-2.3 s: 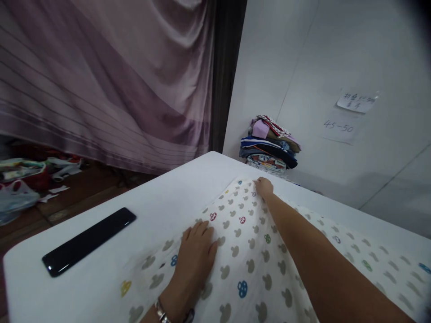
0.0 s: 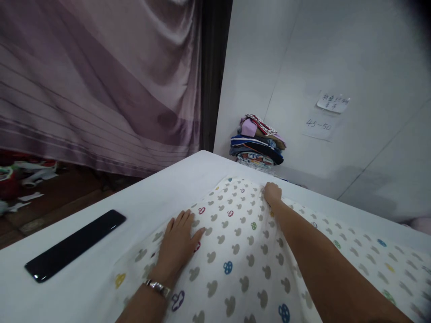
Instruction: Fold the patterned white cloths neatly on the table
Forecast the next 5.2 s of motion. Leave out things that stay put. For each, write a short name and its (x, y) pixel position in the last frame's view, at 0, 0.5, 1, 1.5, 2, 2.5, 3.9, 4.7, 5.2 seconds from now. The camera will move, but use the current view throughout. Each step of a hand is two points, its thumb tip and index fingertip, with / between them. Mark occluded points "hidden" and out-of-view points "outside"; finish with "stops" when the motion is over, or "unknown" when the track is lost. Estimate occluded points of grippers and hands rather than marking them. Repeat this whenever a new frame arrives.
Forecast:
white cloth with mushroom pattern: (281, 265) (272, 262) (272, 262) (265, 260) (261, 258) (260, 259) stops
left hand: (201, 230)/(195, 214) (199, 228)/(191, 214) (186, 224)/(181, 214) (175, 222)/(175, 219) (173, 227)/(179, 224) (181, 235)/(187, 234) (174, 226)/(174, 224) (166, 227)/(169, 224) (166, 226)/(170, 225)
right hand: (268, 188)/(266, 187) (253, 187)/(255, 184) (226, 191)/(228, 183) (227, 185)/(227, 180) (227, 185)/(228, 179) (231, 184)/(226, 181) (226, 187)/(222, 185) (223, 184)/(217, 182) (222, 184)/(218, 185)

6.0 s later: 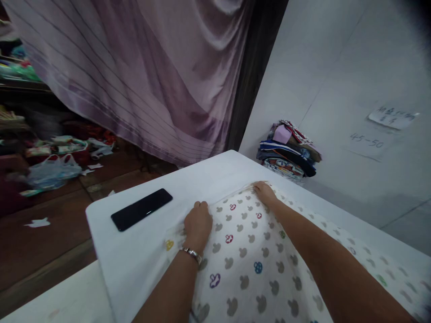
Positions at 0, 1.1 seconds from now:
right hand: (254, 187)/(252, 187) (254, 184)/(251, 177)

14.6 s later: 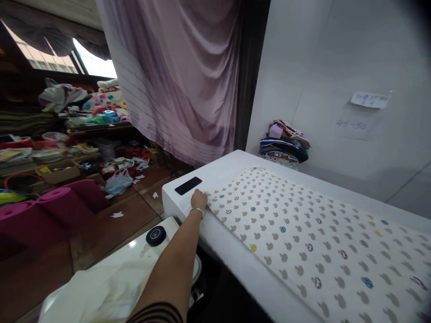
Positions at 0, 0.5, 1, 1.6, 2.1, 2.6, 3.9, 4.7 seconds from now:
white cloth with mushroom pattern: (317, 231) (319, 231) (328, 232) (395, 275) (400, 279) outside (427, 294) outside
left hand: (204, 194)/(202, 193) (208, 195)/(205, 197) (256, 192)/(254, 192) outside (309, 276)/(324, 274) (321, 290)/(334, 298) (310, 280)/(315, 284) (312, 273)/(313, 270)

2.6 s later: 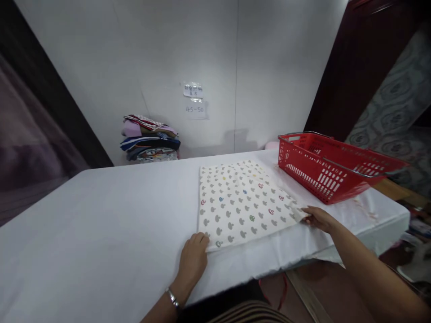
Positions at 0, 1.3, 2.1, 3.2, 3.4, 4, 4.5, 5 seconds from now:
white cloth with mushroom pattern: (239, 199) (236, 198) (238, 200) (220, 149) (217, 139) (211, 196) (209, 203) (211, 212)
left hand: (199, 251)/(209, 245) (189, 254)/(195, 251) (189, 247)/(191, 243) unknown

